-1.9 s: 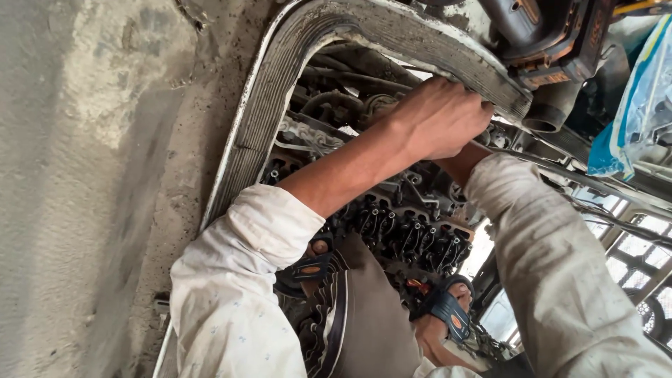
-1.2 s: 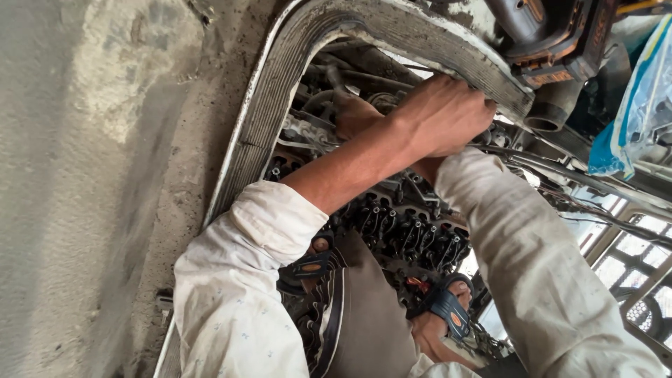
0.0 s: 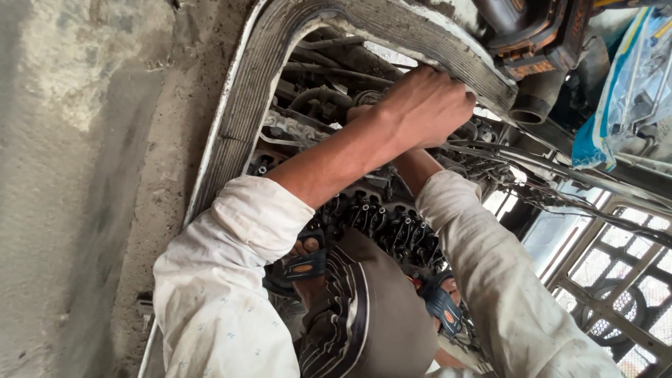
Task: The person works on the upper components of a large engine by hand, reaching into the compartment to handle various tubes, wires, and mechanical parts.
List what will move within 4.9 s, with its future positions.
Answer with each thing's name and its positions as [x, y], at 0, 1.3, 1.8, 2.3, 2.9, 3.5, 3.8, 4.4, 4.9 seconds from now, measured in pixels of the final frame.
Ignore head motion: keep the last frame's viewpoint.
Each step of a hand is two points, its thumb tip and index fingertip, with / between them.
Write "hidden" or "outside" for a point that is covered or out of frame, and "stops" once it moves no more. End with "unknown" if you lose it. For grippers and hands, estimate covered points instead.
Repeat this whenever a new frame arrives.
silver metal wrench: hidden hidden hidden hidden [454, 36] [572, 81] hidden hidden hidden
left hand: [443, 105]/[443, 103] [443, 108]/[441, 104] [439, 108]/[440, 103] [429, 103]/[430, 100] [450, 106]/[461, 93] [496, 122]/[489, 111] [501, 117]/[515, 94] [497, 107]/[507, 97] [456, 97]/[478, 89]
right hand: [361, 147]/[363, 141] [365, 146]/[368, 140] [365, 145]/[369, 140] [368, 155]/[370, 150] [410, 17]/outside [513, 69]/[551, 55] unknown

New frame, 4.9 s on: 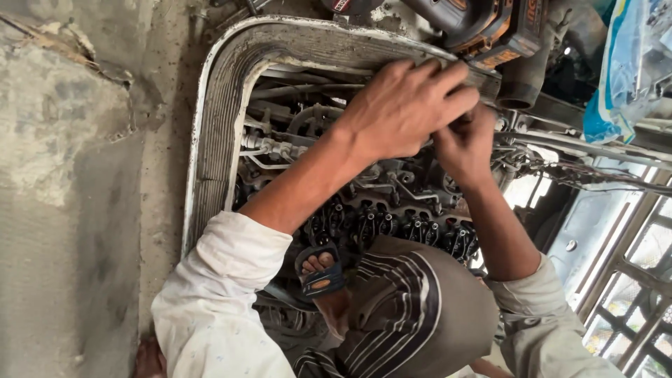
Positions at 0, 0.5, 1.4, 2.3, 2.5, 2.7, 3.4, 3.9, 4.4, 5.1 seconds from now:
left hand: [432, 104]/[451, 93] [441, 115]/[452, 86] [443, 106]/[451, 81] [445, 105]/[452, 86] [443, 102]/[450, 86] stops
right hand: [432, 118]/[434, 108] [404, 107]/[396, 102] [397, 100]/[385, 95] [396, 101]/[385, 96] [402, 99]/[390, 94] [393, 102]/[382, 96] [386, 106]/[376, 101] stops

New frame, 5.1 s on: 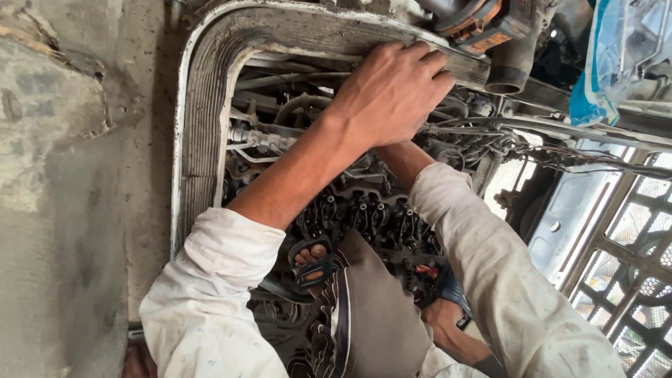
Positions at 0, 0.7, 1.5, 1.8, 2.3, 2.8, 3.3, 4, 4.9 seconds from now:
left hand: [427, 84]/[434, 77] [425, 84]/[430, 77] [423, 89]/[431, 76] [426, 88]/[430, 79] [424, 92]/[428, 82] [414, 93]/[418, 88] [417, 95]/[425, 90] [421, 99]/[424, 93] [434, 92]/[438, 75]
right hand: [368, 93]/[357, 89] [367, 95]/[358, 90] [367, 95]/[358, 91] [368, 97]/[360, 91] [370, 101]/[362, 95] [368, 101]/[360, 95] [368, 96]/[362, 92] [354, 86]/[350, 84] [305, 175]/[302, 152]

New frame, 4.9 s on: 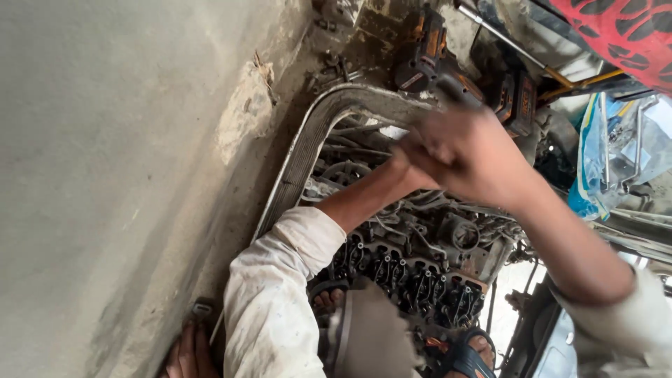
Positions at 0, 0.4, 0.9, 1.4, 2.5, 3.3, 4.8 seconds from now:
left hand: [467, 154]/[470, 143] [459, 155]/[465, 133] [451, 156]/[458, 146] [441, 158]/[447, 152] [445, 155]/[445, 152] stops
right hand: [399, 162]/[399, 149] [303, 75]/[314, 45] [424, 157]/[433, 151] [425, 217]/[428, 213] [404, 213]/[404, 207] [401, 210]/[401, 209] [397, 206]/[402, 201]

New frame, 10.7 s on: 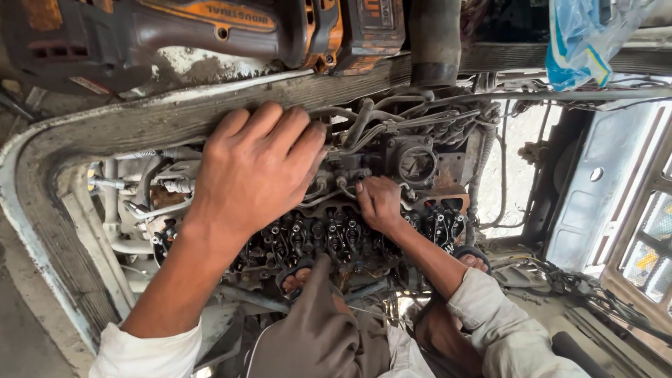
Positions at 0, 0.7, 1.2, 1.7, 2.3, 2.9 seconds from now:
left hand: [316, 149]/[311, 130] [320, 146]/[311, 127] [317, 149]/[312, 127] [318, 152]/[313, 128] [315, 153]/[306, 130] [325, 162]/[317, 140]
right hand: [360, 184]/[368, 195] [362, 185]/[369, 196] [362, 184]/[367, 193] [362, 185]/[365, 191] [363, 184]/[367, 191] [376, 188]/[382, 201]

